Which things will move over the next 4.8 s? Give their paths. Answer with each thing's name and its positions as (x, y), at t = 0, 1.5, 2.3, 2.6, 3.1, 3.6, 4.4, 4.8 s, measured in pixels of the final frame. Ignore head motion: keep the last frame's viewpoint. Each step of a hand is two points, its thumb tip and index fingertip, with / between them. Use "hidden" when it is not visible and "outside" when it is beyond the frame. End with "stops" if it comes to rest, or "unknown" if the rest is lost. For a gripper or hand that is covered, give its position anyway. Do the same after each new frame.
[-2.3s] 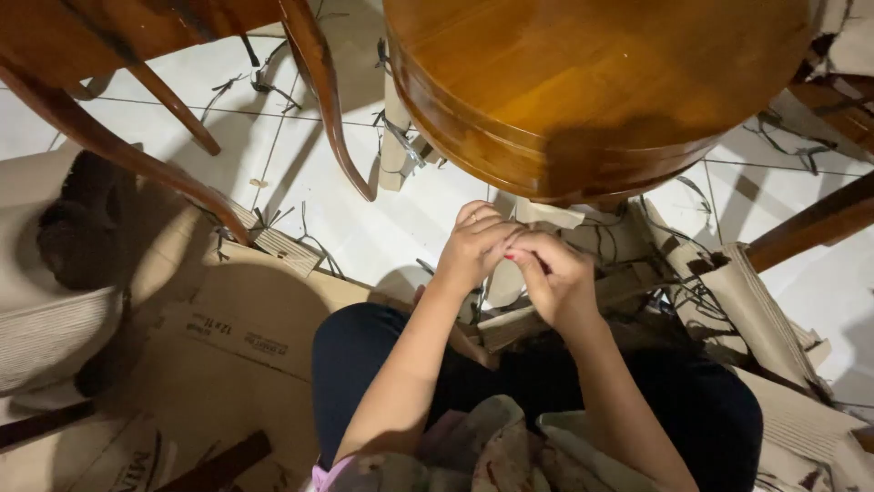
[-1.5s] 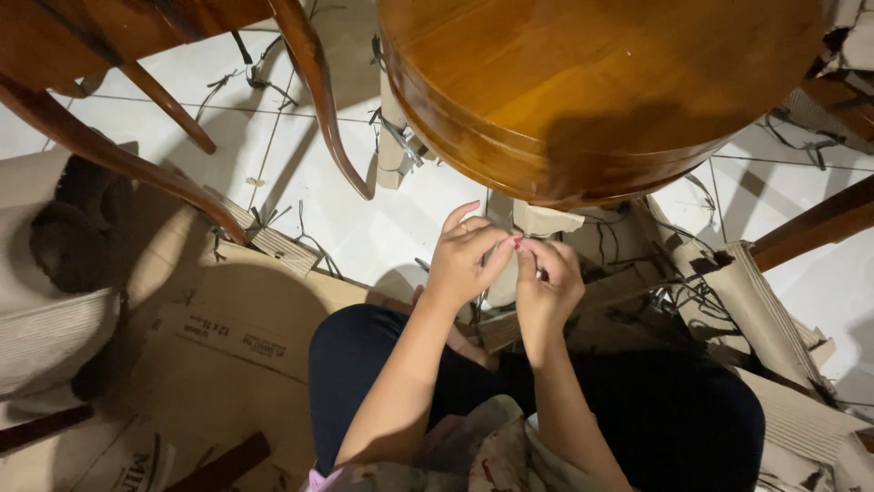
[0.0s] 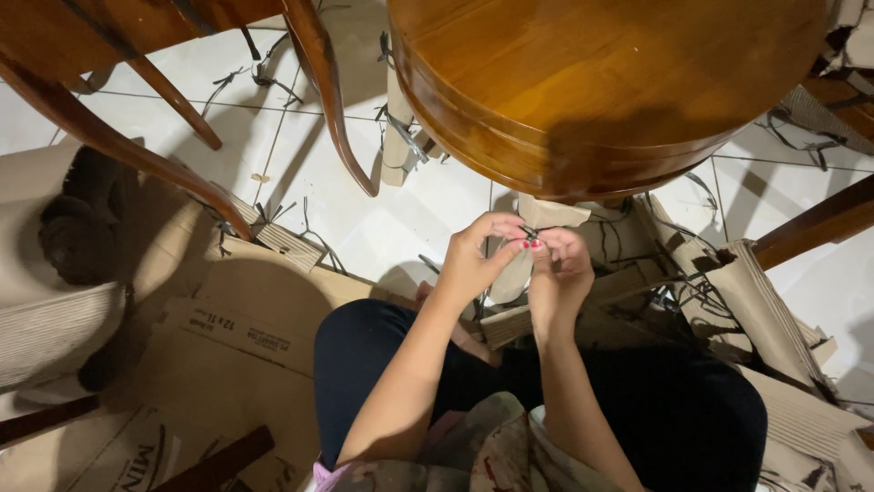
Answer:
dark gray plastic string: (529, 232) (521, 290) (545, 280) (542, 273) (541, 264) (509, 270) stops
left hand: (527, 241)/(524, 221) (497, 270)/(494, 257) (506, 273)/(494, 265) (490, 267)/(482, 264) (497, 251)/(482, 246) (499, 253)/(474, 233) (505, 255)/(499, 224) (502, 254)/(487, 229)
right hand: (533, 240)/(541, 230) (538, 300)/(545, 287) (596, 273)/(590, 268) (602, 273)/(591, 269) (600, 268)/(589, 262) (539, 250)/(548, 260) (533, 243)/(547, 260) (544, 257)/(544, 252)

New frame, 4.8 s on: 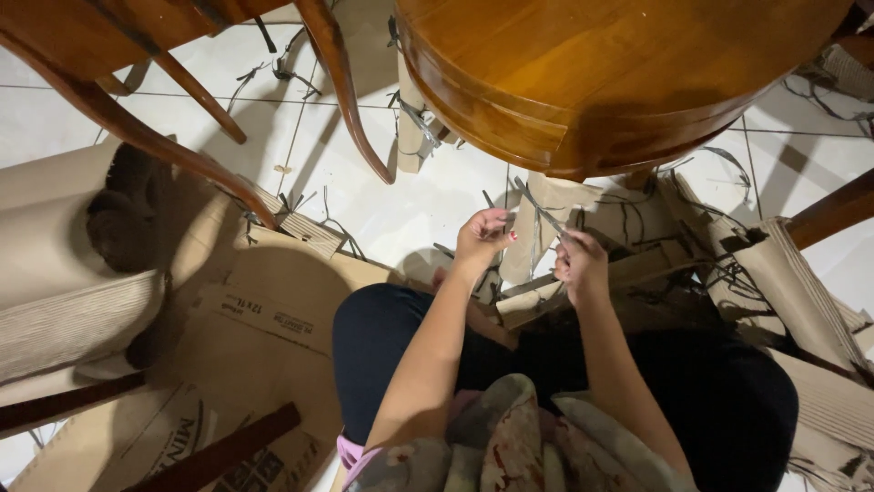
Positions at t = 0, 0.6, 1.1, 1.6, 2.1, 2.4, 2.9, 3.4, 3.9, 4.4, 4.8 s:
left hand: (520, 237)/(505, 212) (517, 232)/(496, 244) (511, 258)/(506, 270) (516, 254)/(512, 254) (528, 246)/(525, 250) (529, 247)/(530, 245) (519, 253)/(531, 252) (520, 247)/(523, 257) (521, 242)/(512, 246) (523, 258)/(517, 259) (487, 243)/(494, 249)
right hand: (563, 239)/(564, 235) (543, 268)/(545, 255) (531, 266)/(518, 238) (527, 259)/(523, 262) (547, 262)/(543, 250) (534, 273)/(539, 268) (527, 263)/(527, 251) (538, 254)/(534, 262) stops

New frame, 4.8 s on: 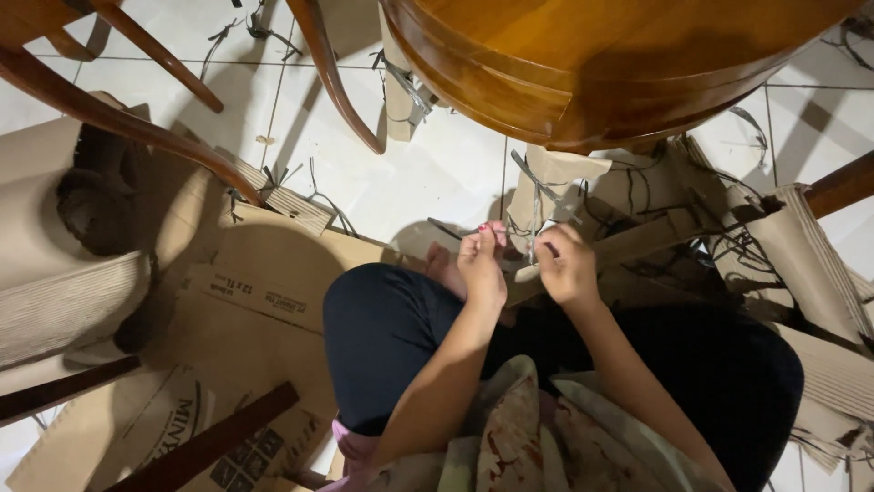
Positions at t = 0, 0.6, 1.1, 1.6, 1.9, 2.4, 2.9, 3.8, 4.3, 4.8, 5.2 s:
left hand: (482, 224)/(490, 231) (477, 204)/(479, 211) (516, 221)/(514, 224) (528, 230)/(525, 227) (526, 230)/(526, 231) (522, 231)/(520, 235) (516, 227)/(515, 231) (519, 235)/(495, 217) (506, 231)/(483, 223) (483, 232)/(467, 225) (516, 304)/(508, 283)
right hand: (535, 241)/(534, 244) (546, 244)/(544, 249) (540, 245)/(547, 249) (539, 249)/(539, 251) (531, 243)/(527, 250) (532, 236)/(530, 233) (533, 237)/(532, 237) (535, 237)/(531, 237) (538, 230)/(535, 233) (552, 253)/(562, 248) (537, 310)/(544, 298)

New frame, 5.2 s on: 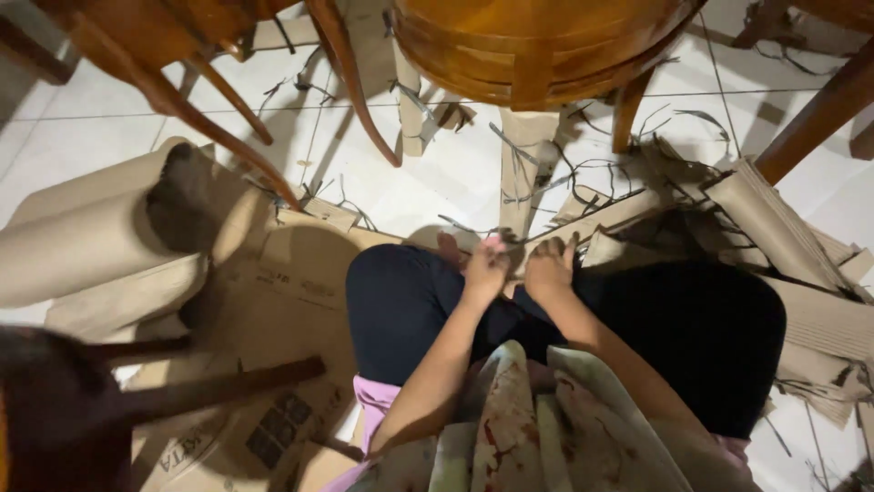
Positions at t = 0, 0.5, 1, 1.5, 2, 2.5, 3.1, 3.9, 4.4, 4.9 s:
gray plastic string: hidden hidden (504, 241) (496, 247) (503, 211) (492, 210) (510, 218) (538, 207) (521, 194) (514, 200)
left hand: (505, 255)/(498, 240) (558, 296)/(552, 281) (531, 286)/(527, 288) (529, 289)/(524, 286) (515, 217)/(514, 207) (480, 202)/(488, 200) (510, 215)/(506, 216) (495, 209)/(499, 204) (477, 200)/(475, 195) (479, 200)/(477, 184)
right hand: (525, 264)/(532, 255) (538, 255)/(534, 264) (508, 243)/(520, 246) (503, 245)/(513, 249) (509, 195)/(511, 200) (499, 215)/(499, 211) (509, 221)/(512, 215) (595, 204)/(584, 205) (581, 186)/(580, 186) (538, 185)/(531, 173)

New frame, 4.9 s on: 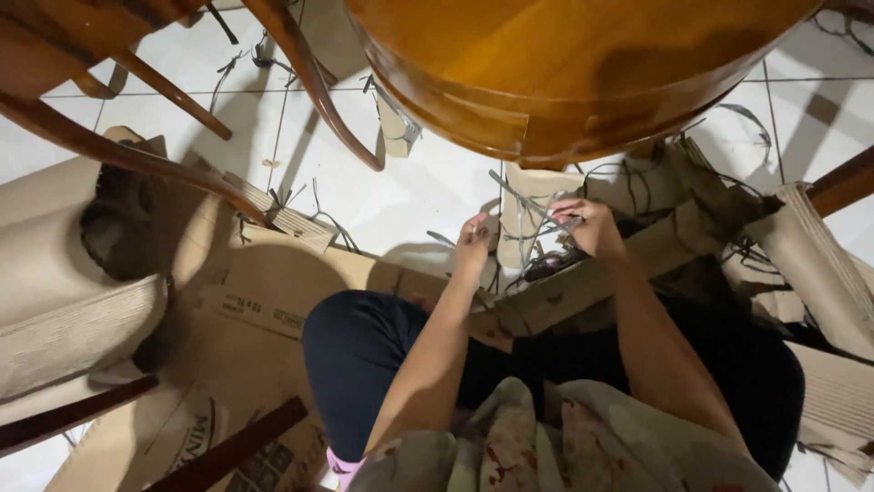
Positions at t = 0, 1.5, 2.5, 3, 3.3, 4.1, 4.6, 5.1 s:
gray plastic string: (526, 235) (522, 273) (523, 275) (521, 274) (520, 273) (515, 284) (521, 279) (523, 274)
left hand: (485, 232)/(483, 212) (512, 256)/(516, 255) (522, 271)/(525, 266) (511, 262)/(515, 261) (511, 262)/(511, 258) (509, 270)/(508, 274) (505, 269)/(512, 264) (503, 265)/(508, 261)
right hand: (555, 220)/(548, 207) (528, 276)/(525, 276) (528, 263)/(527, 263) (527, 265)/(523, 260) (521, 266)/(518, 262) (519, 277)/(511, 273) (536, 262)/(531, 258) (537, 254)/(535, 249)

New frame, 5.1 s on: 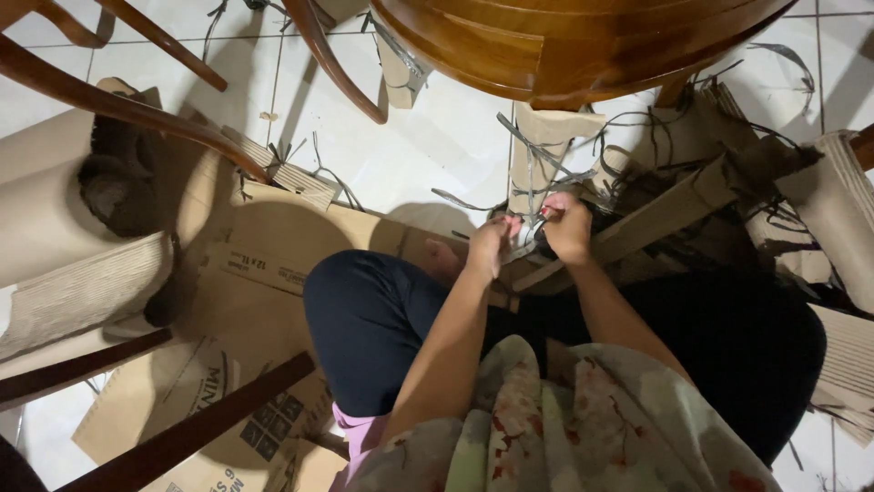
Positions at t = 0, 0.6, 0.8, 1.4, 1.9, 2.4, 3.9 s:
left hand: (508, 220)/(514, 217) (511, 213)/(512, 218) (519, 213)/(517, 218) (525, 220)/(526, 223) stops
right hand: (545, 209)/(543, 204) (545, 206)/(541, 201) (545, 207)/(541, 202) (546, 208)/(541, 202) (550, 209)/(542, 205) (534, 229)/(535, 220) (535, 217)/(531, 210)

